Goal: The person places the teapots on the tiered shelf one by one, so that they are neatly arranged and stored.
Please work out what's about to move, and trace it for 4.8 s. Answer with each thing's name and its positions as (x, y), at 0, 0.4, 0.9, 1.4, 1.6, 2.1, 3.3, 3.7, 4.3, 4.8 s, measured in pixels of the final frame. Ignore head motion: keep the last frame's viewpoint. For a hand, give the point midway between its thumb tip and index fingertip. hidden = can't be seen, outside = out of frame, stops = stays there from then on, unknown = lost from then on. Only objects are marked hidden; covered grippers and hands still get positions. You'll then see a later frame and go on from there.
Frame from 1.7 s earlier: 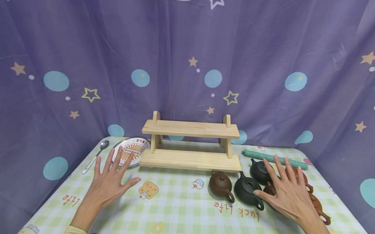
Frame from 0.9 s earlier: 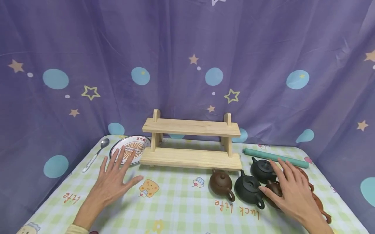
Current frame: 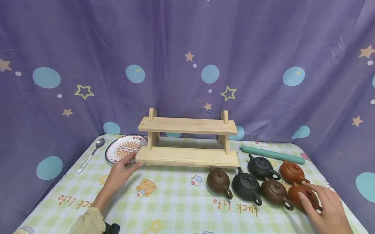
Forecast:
orange-red clay teapot: (302, 197) (302, 197) (302, 197) (305, 198) (305, 199) hidden (305, 198) (306, 195) (303, 183) (286, 170)
right hand: (298, 188) (312, 196) (317, 204) (318, 209) (318, 209) unknown

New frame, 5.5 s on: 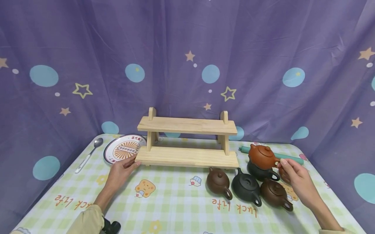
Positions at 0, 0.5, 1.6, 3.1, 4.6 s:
orange-red clay teapot: (262, 157) (246, 150) (223, 139) (199, 129) (178, 121)
right hand: (275, 164) (258, 154) (233, 142) (208, 131) (185, 125)

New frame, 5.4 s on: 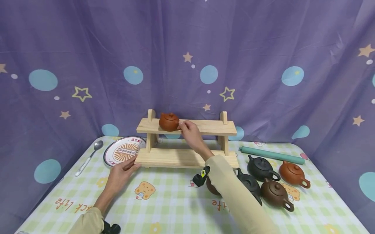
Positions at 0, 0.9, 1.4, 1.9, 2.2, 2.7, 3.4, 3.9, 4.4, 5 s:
right hand: (175, 125) (169, 124) (167, 124) (169, 123) (174, 124) (187, 133) (214, 141) (228, 149) (246, 158) (271, 169)

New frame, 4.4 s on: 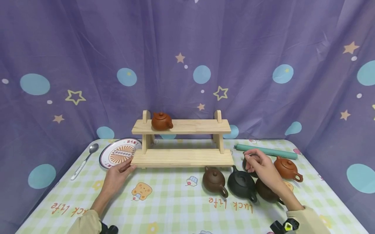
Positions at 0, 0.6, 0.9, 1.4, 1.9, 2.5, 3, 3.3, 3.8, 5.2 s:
right hand: (240, 155) (264, 165) (274, 173) (285, 185) (285, 191) (283, 194) (281, 197) stops

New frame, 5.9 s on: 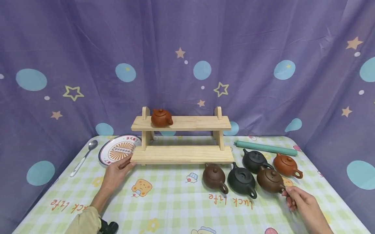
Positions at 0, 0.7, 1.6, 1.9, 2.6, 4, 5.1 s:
dark brown clay teapot: (270, 181) (268, 173) (251, 161) (244, 157) (234, 150) (217, 136) (205, 128)
right hand: (280, 190) (277, 183) (260, 168) (254, 163) (244, 155) (225, 141) (213, 132)

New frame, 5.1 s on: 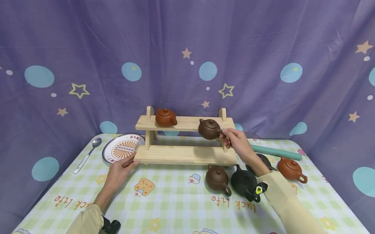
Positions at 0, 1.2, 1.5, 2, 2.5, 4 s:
dark brown clay teapot: (209, 129) (199, 122) (196, 120) (192, 119) (189, 118) (188, 118)
right hand: (217, 134) (205, 126) (202, 125) (198, 123) (195, 122) (192, 121)

